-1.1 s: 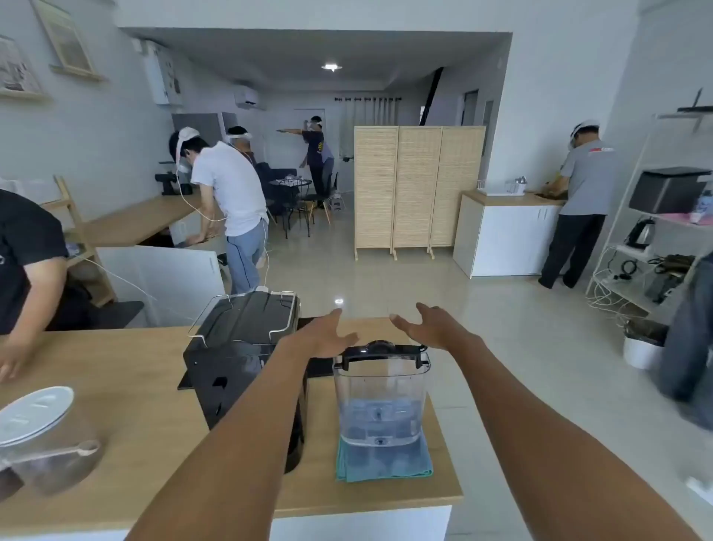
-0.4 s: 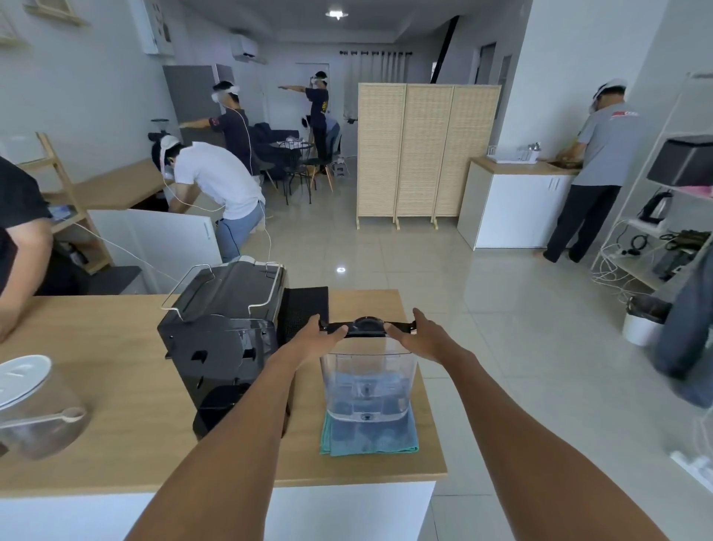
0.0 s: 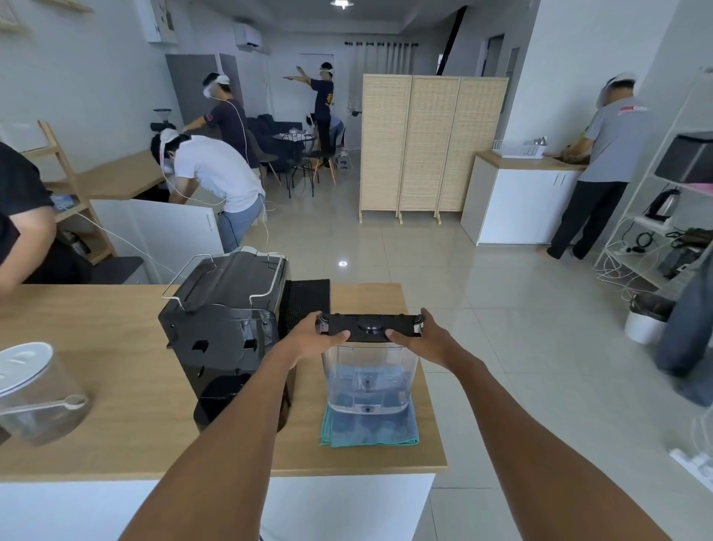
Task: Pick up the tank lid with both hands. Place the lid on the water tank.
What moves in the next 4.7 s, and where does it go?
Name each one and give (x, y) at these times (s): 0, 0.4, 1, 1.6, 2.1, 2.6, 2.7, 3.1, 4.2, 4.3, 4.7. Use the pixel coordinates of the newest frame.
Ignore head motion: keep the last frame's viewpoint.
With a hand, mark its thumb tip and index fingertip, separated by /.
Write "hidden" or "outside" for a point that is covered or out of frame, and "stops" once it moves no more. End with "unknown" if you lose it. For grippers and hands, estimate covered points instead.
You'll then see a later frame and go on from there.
left hand: (352, 333)/(330, 322) (343, 320)/(335, 319) (344, 321)/(331, 307) (343, 336)/(333, 307) (340, 327)/(331, 297) (329, 291)/(327, 291) (331, 292)/(329, 293) (347, 306)/(327, 292) (366, 363)/(339, 308) (367, 363)/(339, 310) (353, 359)/(325, 300)
right hand: (385, 331)/(421, 312) (395, 323)/(407, 322) (404, 309)/(408, 304) (389, 314)/(401, 304) (392, 307)/(406, 301) (404, 291)/(406, 294) (405, 287)/(401, 297) (393, 305)/(406, 292) (382, 364)/(399, 309) (382, 366)/(399, 310) (375, 358)/(394, 297)

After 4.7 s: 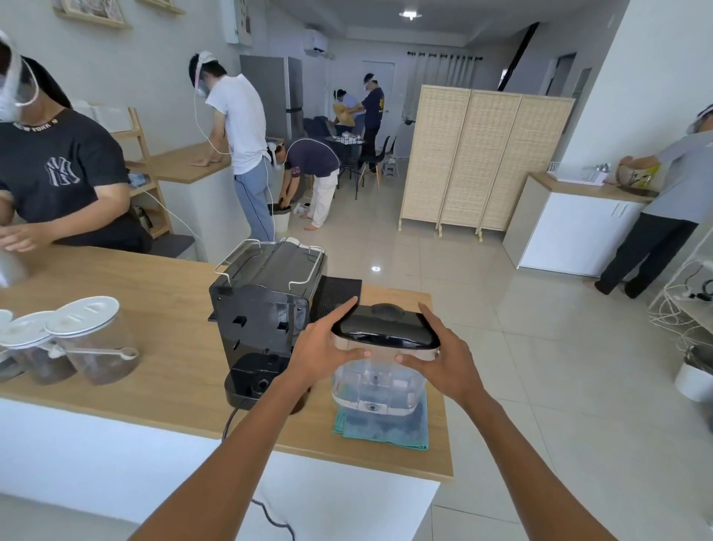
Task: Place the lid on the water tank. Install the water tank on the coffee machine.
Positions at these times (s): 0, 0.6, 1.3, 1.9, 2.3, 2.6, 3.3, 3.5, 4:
black tank lid with handle: (385, 326) (307, 322) (238, 302) (239, 291) (246, 284) (246, 285) (249, 305) stops
clear plastic water tank: (380, 375) (297, 383) (226, 358) (231, 347) (239, 339) (241, 340) (241, 355) stops
left hand: (375, 353)/(356, 295) (292, 357)/(280, 294) (218, 331)/(210, 277) (218, 320)/(212, 271) (226, 311)/(217, 263) (225, 311)/(218, 264) (231, 329)/(221, 279) (230, 329)/(220, 279) (219, 331)/(202, 282)
right hand: (396, 357)/(422, 303) (319, 359)/(347, 300) (231, 332)/(285, 282) (242, 321)/(284, 276) (250, 312)/(291, 270) (247, 310)/(288, 269) (252, 329)/(289, 289) (250, 328)/(288, 288) (265, 333)/(303, 294)

